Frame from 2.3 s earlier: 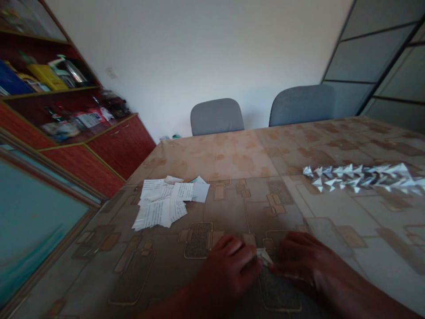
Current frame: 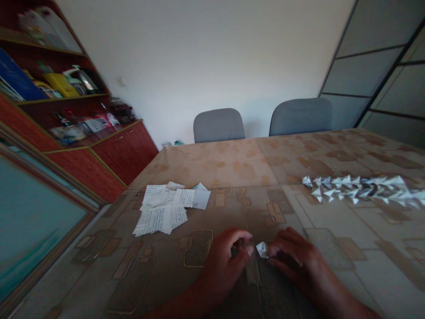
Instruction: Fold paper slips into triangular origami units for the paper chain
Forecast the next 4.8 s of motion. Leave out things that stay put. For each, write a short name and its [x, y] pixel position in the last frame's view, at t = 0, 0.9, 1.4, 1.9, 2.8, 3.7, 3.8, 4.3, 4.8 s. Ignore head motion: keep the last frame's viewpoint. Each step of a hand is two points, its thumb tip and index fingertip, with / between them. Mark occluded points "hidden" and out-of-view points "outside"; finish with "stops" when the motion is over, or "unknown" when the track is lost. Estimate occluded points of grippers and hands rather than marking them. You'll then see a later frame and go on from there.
left hand: [250, 249]/[252, 239] [265, 249]/[264, 249] [270, 252]/[269, 253] [266, 252]/[266, 253] [266, 252]/[264, 254] [266, 244]/[265, 249] [264, 241]/[266, 262] [269, 256]/[269, 263] [264, 242]/[261, 254]
right hand: [270, 254]/[273, 264] [275, 250]/[279, 256] [276, 251]/[280, 255] [273, 250]/[271, 243] [268, 258]/[271, 268] [269, 252]/[277, 270] [269, 253]/[279, 272] [265, 256]/[277, 271] [269, 262]/[268, 261]

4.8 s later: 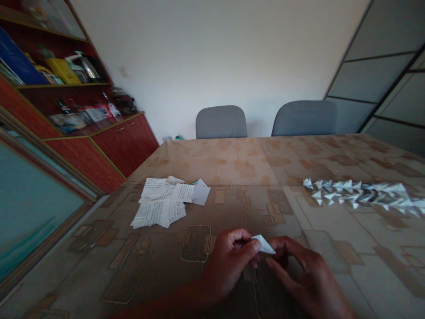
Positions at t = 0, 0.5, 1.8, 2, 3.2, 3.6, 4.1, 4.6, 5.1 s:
small folded white paper slip: [263, 245] [266, 251] [262, 248] [263, 248] [266, 250] [265, 255] stops
left hand: [263, 241]/[259, 253] [265, 249]/[261, 262] [260, 245]/[256, 257] [263, 248]/[260, 258] [264, 253]/[261, 255] [264, 252]/[261, 258] [263, 261]/[261, 267] [261, 260]/[259, 266] [263, 253]/[262, 262]
right hand: [267, 261]/[266, 260] [267, 256]/[268, 271] [272, 252]/[275, 270] [266, 252]/[277, 270] [268, 248]/[269, 255] [267, 251]/[269, 260] [268, 248]/[271, 257] [269, 251]/[270, 255] [270, 251]/[270, 259]

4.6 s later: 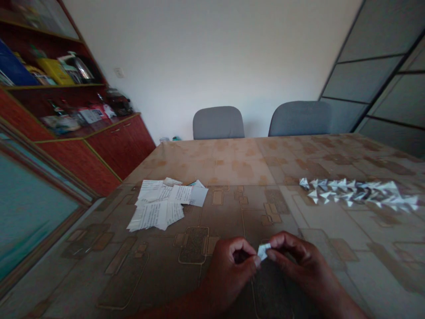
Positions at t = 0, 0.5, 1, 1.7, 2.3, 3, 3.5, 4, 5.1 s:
small folded white paper slip: [263, 252] [263, 254] [261, 260] [259, 271] [255, 267] stops
left hand: [259, 260]/[257, 266] [260, 253]/[260, 262] [261, 255]/[259, 265] [257, 262]/[260, 266] [253, 279]/[254, 274] [249, 279]/[254, 276] [246, 281]/[257, 276] [248, 281]/[256, 274] [249, 279]/[255, 274]
right hand: [267, 251]/[268, 255] [267, 251]/[267, 259] [271, 259]/[266, 264] [265, 263]/[260, 270] [255, 274]/[270, 283] [259, 264]/[261, 274] [259, 263]/[260, 271] [265, 260]/[262, 265] [259, 269]/[263, 280]

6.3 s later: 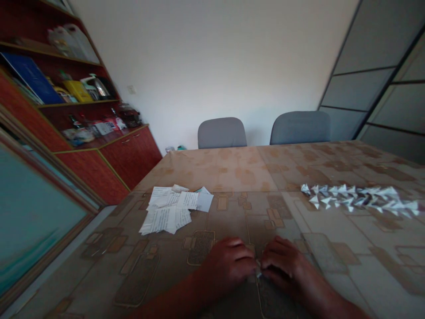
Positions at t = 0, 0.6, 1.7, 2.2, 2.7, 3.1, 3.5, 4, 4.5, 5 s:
small folded white paper slip: [259, 269] [266, 251] [264, 257] [263, 254] [265, 254] [266, 256] [267, 260] [265, 252] [264, 252] [262, 255]
left hand: [259, 267]/[253, 270] [262, 251]/[264, 257] [259, 254]/[263, 260] [260, 255]/[260, 251] [259, 256]/[257, 255] [260, 259]/[259, 259] [263, 258]/[263, 260] [262, 253]/[259, 257] [265, 253]/[261, 256] [260, 254]/[263, 252]
right hand: [261, 267]/[265, 277] [276, 254]/[272, 250] [271, 254]/[271, 263] [268, 253]/[273, 262] [268, 254]/[270, 261] [270, 254]/[268, 261] [269, 252]/[272, 262] [267, 254]/[267, 261] [271, 250]/[267, 257] [270, 257]/[264, 257]

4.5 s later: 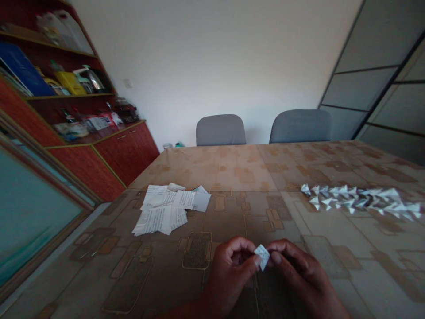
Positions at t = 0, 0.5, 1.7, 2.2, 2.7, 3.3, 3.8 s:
left hand: [264, 258]/[259, 260] [258, 258]/[261, 256] [264, 264]/[263, 256] [259, 260]/[257, 251] [258, 257]/[257, 263] [256, 249]/[250, 252] [257, 249]/[250, 249]
right hand: [270, 254]/[265, 261] [268, 261]/[263, 262] [268, 257]/[269, 263] [267, 257]/[267, 262] [263, 263]/[266, 272] [264, 260]/[267, 269] [265, 260]/[268, 270]

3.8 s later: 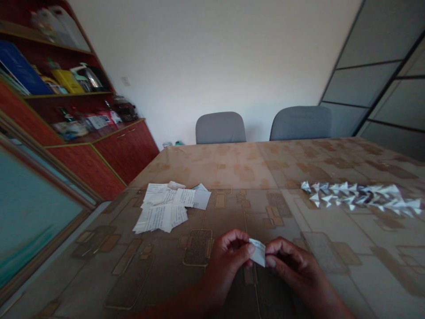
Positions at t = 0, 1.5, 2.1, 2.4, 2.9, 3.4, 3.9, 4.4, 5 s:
small folded white paper slip: [257, 252] [255, 254] [256, 255] [257, 257] [257, 258] [258, 256] [259, 260] stops
left hand: [257, 246]/[250, 245] [254, 250]/[252, 247] [255, 246]/[252, 245] [258, 248]/[252, 245] [257, 249]/[253, 247] [257, 252]/[254, 248] [257, 253]/[257, 254] [260, 249]/[262, 253] [261, 250]/[262, 253]
right hand: [265, 257]/[269, 267] [264, 266]/[260, 270] [268, 254]/[269, 262] [265, 264]/[268, 266] [266, 270]/[264, 278] [267, 267]/[261, 273] [268, 254]/[270, 262] [268, 266]/[264, 268] [268, 265]/[264, 267]

